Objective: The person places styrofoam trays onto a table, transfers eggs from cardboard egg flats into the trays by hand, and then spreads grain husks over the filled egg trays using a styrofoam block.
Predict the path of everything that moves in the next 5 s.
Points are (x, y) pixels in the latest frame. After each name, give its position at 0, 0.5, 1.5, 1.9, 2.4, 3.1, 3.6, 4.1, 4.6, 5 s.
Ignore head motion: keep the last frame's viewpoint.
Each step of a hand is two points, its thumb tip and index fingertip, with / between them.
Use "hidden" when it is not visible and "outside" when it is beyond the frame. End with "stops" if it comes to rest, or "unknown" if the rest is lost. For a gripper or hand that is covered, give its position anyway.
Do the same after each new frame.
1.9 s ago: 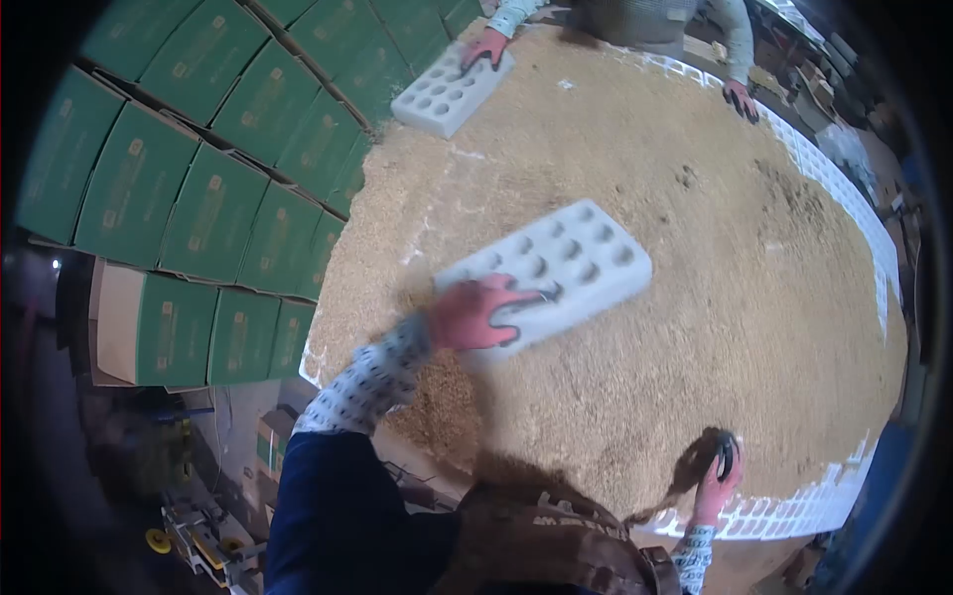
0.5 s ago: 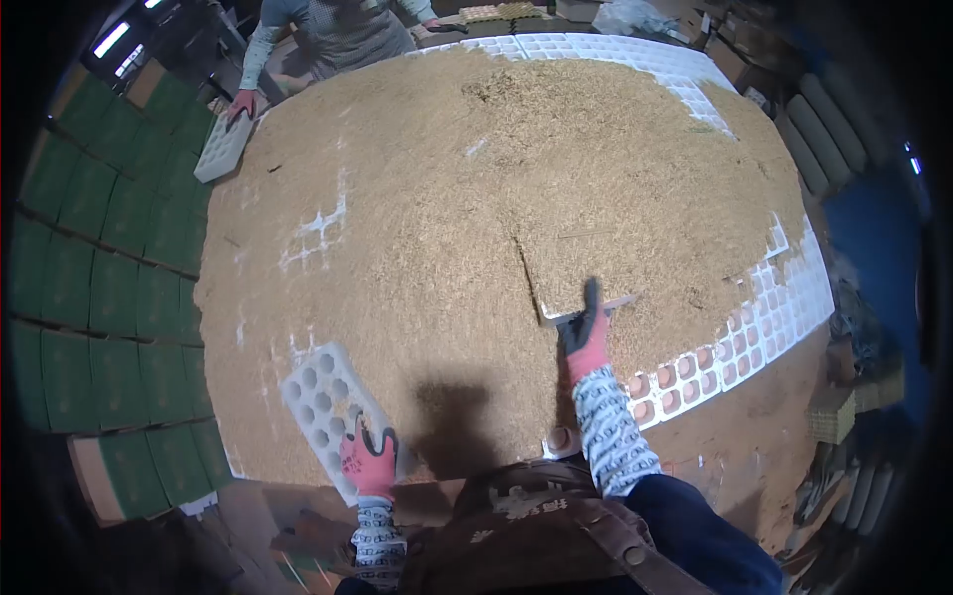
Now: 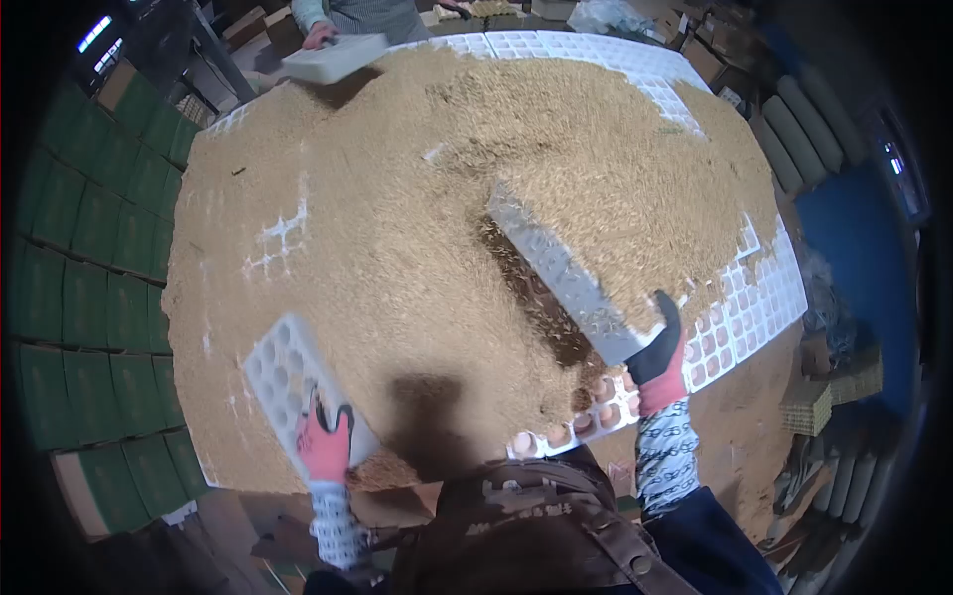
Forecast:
styrofoam block with round holes: (302, 394) (466, 287) (607, 197) (283, 345) (412, 303) (406, 417) (541, 271) (671, 180) (750, 209) (655, 236)
husk-filled styrofoam egg tray: (596, 265) (692, 254) (680, 271) (721, 261) (529, 189) (326, 297) stops
left hand: (346, 413)/(314, 391) (512, 323)/(481, 287) (640, 238)/(619, 201) (319, 363)/(287, 340) (472, 338)/(455, 308) (474, 457)/(444, 427) (572, 338)/(553, 289) (700, 212)/(673, 180) (764, 255)/(757, 225) (673, 282)/(660, 245)
right hand: (646, 306)/(647, 285) (743, 292)/(737, 277) (732, 296)/(723, 283) (772, 303)/(758, 295) (662, 216)/(629, 212) (459, 279)/(456, 255) (631, 325)/(644, 292) (743, 326)/(759, 313) (740, 326)/(752, 316) (740, 326)/(751, 316)

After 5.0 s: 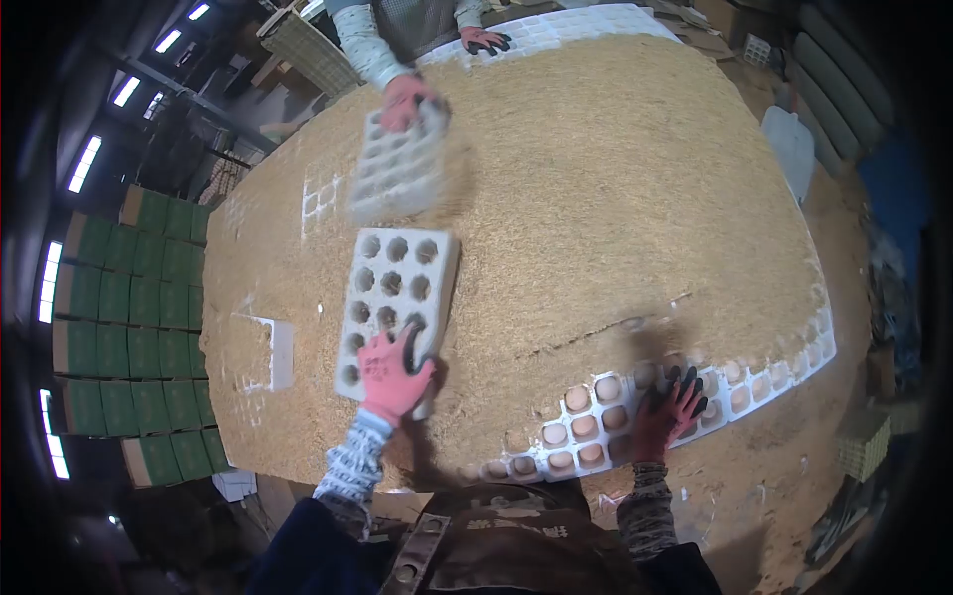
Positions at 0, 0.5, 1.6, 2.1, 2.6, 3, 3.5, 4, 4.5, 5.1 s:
styrofoam block with round holes: (396, 315) (701, 262) (363, 345) (279, 403) (273, 439) (291, 445) (291, 443) (285, 449) (286, 451) (306, 454)
husk-filled styrofoam egg tray: hidden hidden (468, 322) (468, 322) (446, 281) (430, 262) (415, 277) (252, 383) (246, 354) (246, 354)
left hand: (431, 362)/(413, 322) (717, 335)/(724, 281) (369, 409)/(376, 368) (299, 440)/(283, 410) (298, 479)/(278, 450) (321, 481)/(300, 454) (321, 476)/(302, 455) (312, 473)/(293, 452) (315, 481)/(295, 459) (333, 480)/(308, 459)
right hand: (653, 391)/(680, 376) (650, 395)/(683, 376) (426, 432)/(426, 401) (420, 395)/(437, 360) (435, 303)/(435, 316) (410, 306)/(445, 287) (417, 317)/(451, 313) (263, 389)/(268, 380) (263, 355)/(281, 331) (553, 353)/(573, 324)

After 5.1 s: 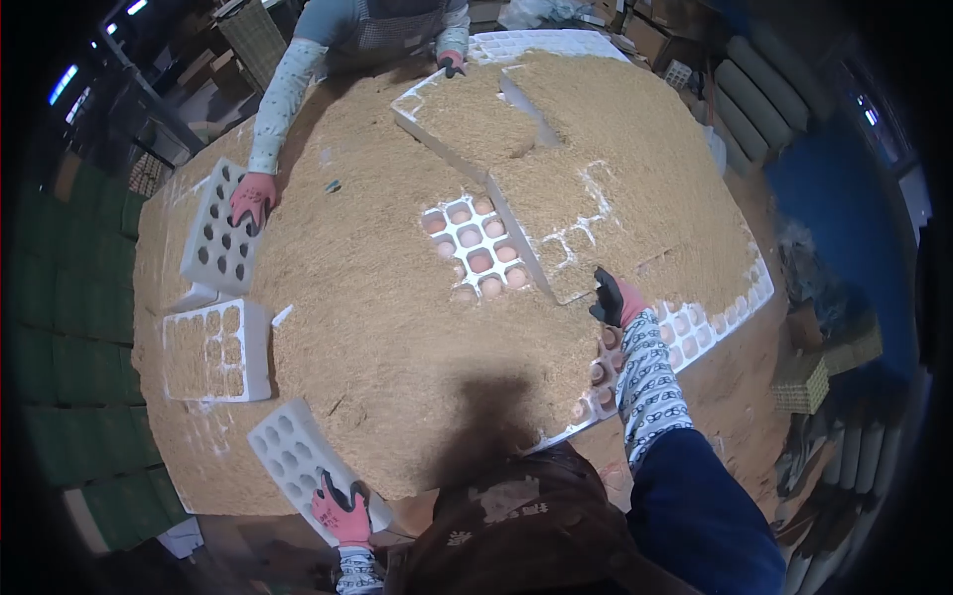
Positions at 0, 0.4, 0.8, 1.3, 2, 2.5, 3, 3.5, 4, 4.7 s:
styrofoam block with round holes: (316, 470) (319, 472) (327, 426) (325, 292) (432, 302) (316, 473) (311, 362) (349, 284) (459, 254) (239, 516)
husk-filled styrofoam egg tray: (558, 231) (560, 228) (593, 254) (706, 259) (705, 260) (690, 267) (688, 268) (714, 296) (681, 247) (190, 380)
left hand: (358, 496)/(320, 476) (357, 484)/(317, 474) (381, 433)/(344, 422) (361, 325)/(331, 301) (438, 350)/(418, 310) (355, 474)/(329, 469) (339, 380)/(322, 359) (333, 302)/(332, 285) (447, 274)/(447, 244) (272, 524)/(241, 514)
right hand: (587, 300)/(596, 275) (596, 276)/(608, 261) (660, 291)/(647, 282) (737, 326)/(745, 307) (730, 350)/(733, 322) (733, 331)/(743, 309) (727, 342)/(746, 315) (737, 380)/(758, 360) (743, 335)/(750, 312) (204, 344)/(211, 330)

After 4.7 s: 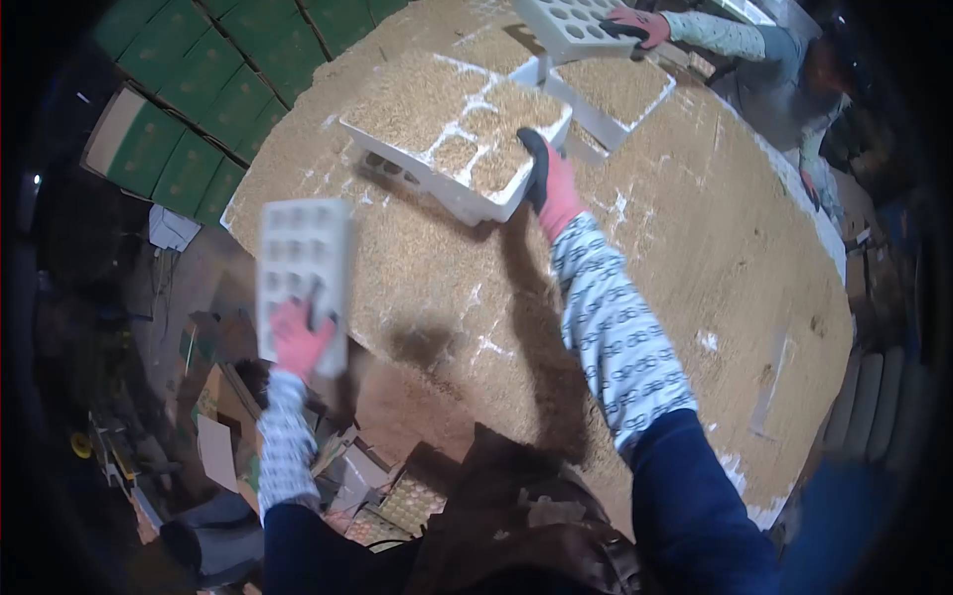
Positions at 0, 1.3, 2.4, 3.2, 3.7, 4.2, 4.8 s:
styrofoam block with round holes: (304, 283) (579, 423) (690, 350) (626, 400) (766, 491) (592, 368) (806, 428)
husk-filled styrofoam egg tray: (454, 134) (500, 148) stops
husk-filled styrofoam egg tray: hidden (786, 391) (788, 500) (789, 527) (787, 526) (787, 524) (819, 497)
left hand: (331, 322)/(309, 283) (587, 456)/(577, 424) (675, 399)/(684, 361) (618, 442)/(617, 414) (749, 528)/(764, 510) (604, 397)/(589, 364) (785, 466)/(801, 445)
right hand: (528, 132)/(526, 130) (782, 433)/(776, 420) (771, 551)/(773, 544) (763, 570)/(774, 567) (763, 569)/(773, 566) (766, 567)/(773, 563) (791, 553)/(798, 555)

